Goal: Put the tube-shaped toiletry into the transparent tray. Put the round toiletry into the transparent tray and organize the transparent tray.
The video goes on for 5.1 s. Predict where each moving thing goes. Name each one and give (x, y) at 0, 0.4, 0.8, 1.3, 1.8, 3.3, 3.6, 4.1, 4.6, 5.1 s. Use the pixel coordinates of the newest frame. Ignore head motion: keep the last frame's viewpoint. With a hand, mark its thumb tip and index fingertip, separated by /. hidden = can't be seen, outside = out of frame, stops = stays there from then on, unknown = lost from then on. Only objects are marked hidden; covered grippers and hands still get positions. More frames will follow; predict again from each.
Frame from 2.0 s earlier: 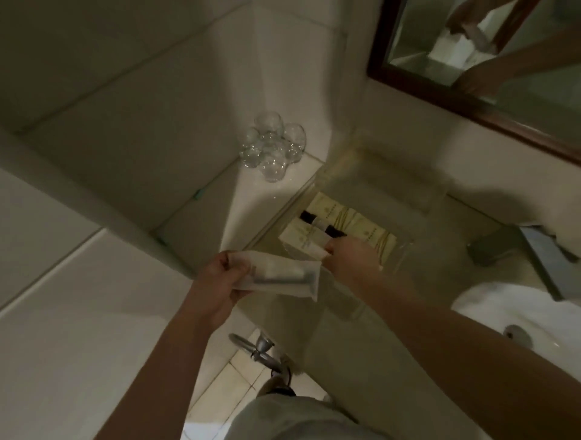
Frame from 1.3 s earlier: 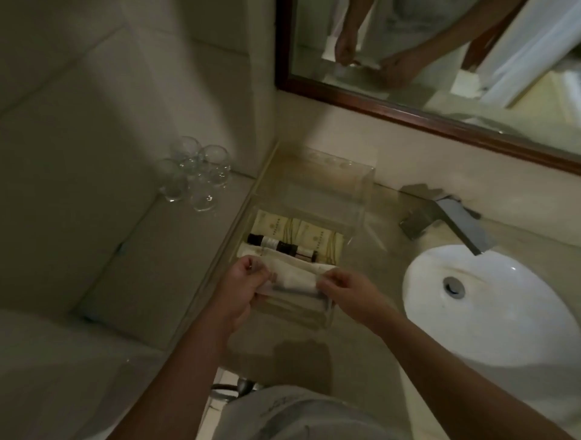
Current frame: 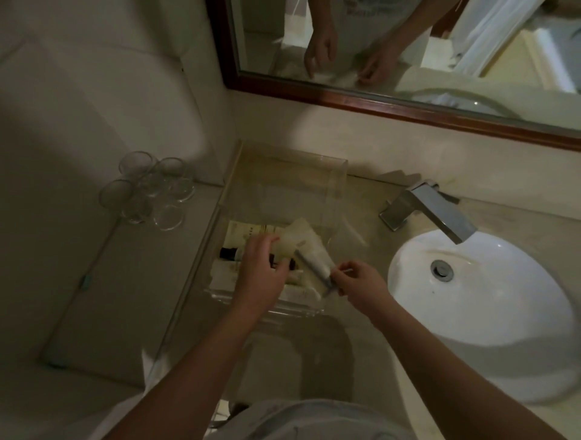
razor in translucent white packet: (308, 257) (310, 278) (311, 262) (318, 256) (314, 260) stops
left hand: (287, 255)/(282, 234) (301, 280)/(299, 280) (311, 271)/(309, 283) (309, 271)/(309, 253) (320, 309)/(312, 273) (523, 399)/(495, 344) outside outside outside outside
right hand: (332, 271)/(332, 275) (317, 234)/(323, 233) (315, 266)/(318, 248) (311, 270)/(314, 249) (311, 274)/(315, 250) (552, 400)/outside outside outside outside outside

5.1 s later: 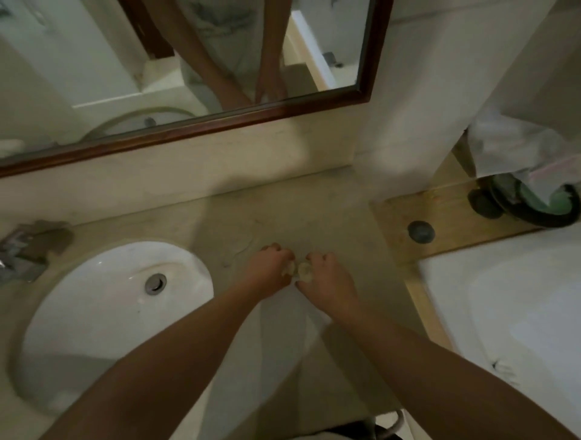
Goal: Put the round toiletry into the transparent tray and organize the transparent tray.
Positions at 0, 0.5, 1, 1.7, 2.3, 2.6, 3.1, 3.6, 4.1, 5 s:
small round white soap: (290, 269) (185, 318) outside outside outside outside outside outside stops
small round white soap: (305, 270) (233, 299) outside outside outside outside outside outside stops
left hand: (291, 276)/(294, 256) (200, 320)/(196, 303) outside outside outside outside outside outside outside outside
right hand: (296, 280)/(310, 257) (234, 311)/(233, 294) outside outside outside outside outside outside outside outside

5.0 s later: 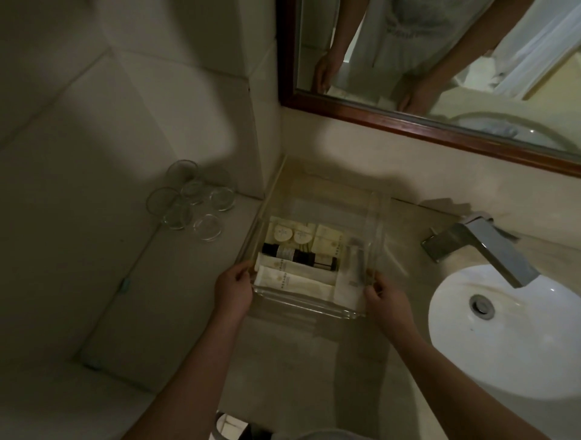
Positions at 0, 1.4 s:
transparent tray: (310, 267) (323, 216)
left hand: (246, 274)/(253, 261) (276, 240)/(274, 220)
right hand: (367, 285)/(362, 280) (352, 265)/(375, 241)

